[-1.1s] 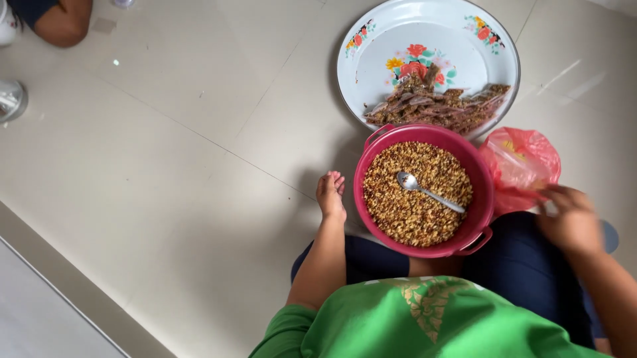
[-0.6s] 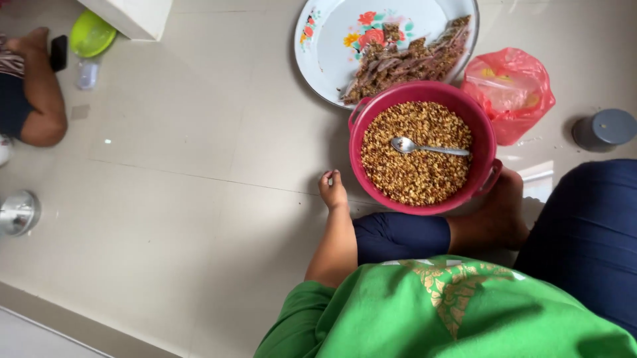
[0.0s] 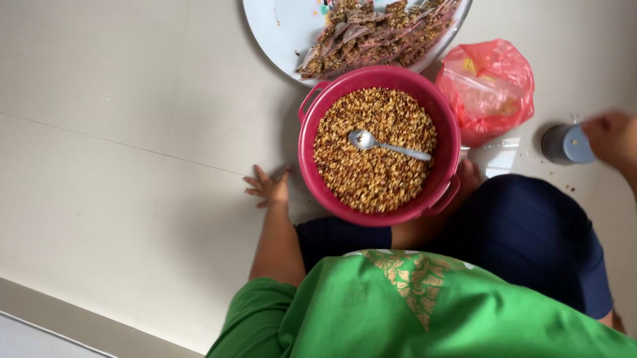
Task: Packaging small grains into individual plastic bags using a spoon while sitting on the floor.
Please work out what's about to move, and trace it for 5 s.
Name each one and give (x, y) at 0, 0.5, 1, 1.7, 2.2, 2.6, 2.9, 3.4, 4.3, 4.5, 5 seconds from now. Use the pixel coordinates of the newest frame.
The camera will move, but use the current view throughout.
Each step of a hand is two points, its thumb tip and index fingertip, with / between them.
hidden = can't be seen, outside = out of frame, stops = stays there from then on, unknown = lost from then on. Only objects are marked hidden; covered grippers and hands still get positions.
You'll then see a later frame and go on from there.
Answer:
small clear plastic bag: hidden hidden hidden hidden hidden hidden hidden hidden (403, 120) (406, 120) (411, 137)
left hand: (288, 170)/(253, 168) (309, 151)/(251, 141) (325, 148)/(270, 148) (326, 143)/(274, 147) (299, 139)/(277, 139) (309, 137)/(291, 136) (320, 140)/(298, 136) (322, 149)/(307, 142) (396, 126)/(398, 108) (401, 129)/(398, 114) (397, 125)/(397, 118)
right hand: (587, 124)/(590, 124) (540, 12)/(547, 12) (510, 14)/outside outside outside outside (484, 34)/(498, 42) (468, 58)/(465, 63) (406, 130)/(398, 116) (409, 130)/(403, 113) (420, 103)/(407, 107)

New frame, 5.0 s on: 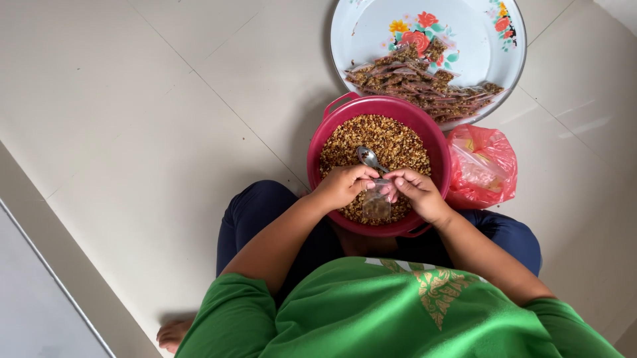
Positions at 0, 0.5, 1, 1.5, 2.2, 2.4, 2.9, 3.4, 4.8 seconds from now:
metal spoon: (379, 167) (379, 167) (379, 167) (379, 167) (379, 167) (379, 167) (388, 172) (387, 168) (394, 152)
small clear plastic bag: (377, 201) (378, 206) (384, 206) (387, 197) (387, 181) (383, 179) (375, 175) (379, 176) (373, 172)
left hand: (372, 184)/(375, 179) (379, 188)/(377, 186) (386, 196)/(379, 194) (383, 196)/(371, 193) (381, 184)/(378, 182) (380, 183)/(377, 181) (373, 182)/(371, 168) (372, 185)/(376, 160) (372, 183)/(376, 153)
right hand: (398, 179)/(387, 176) (385, 190)/(384, 189) (386, 193)/(385, 195) (394, 187)/(391, 191) (383, 197)/(384, 169) (387, 186)/(386, 171) (403, 197)/(407, 184) (415, 186)/(414, 178) (425, 151)/(417, 148)

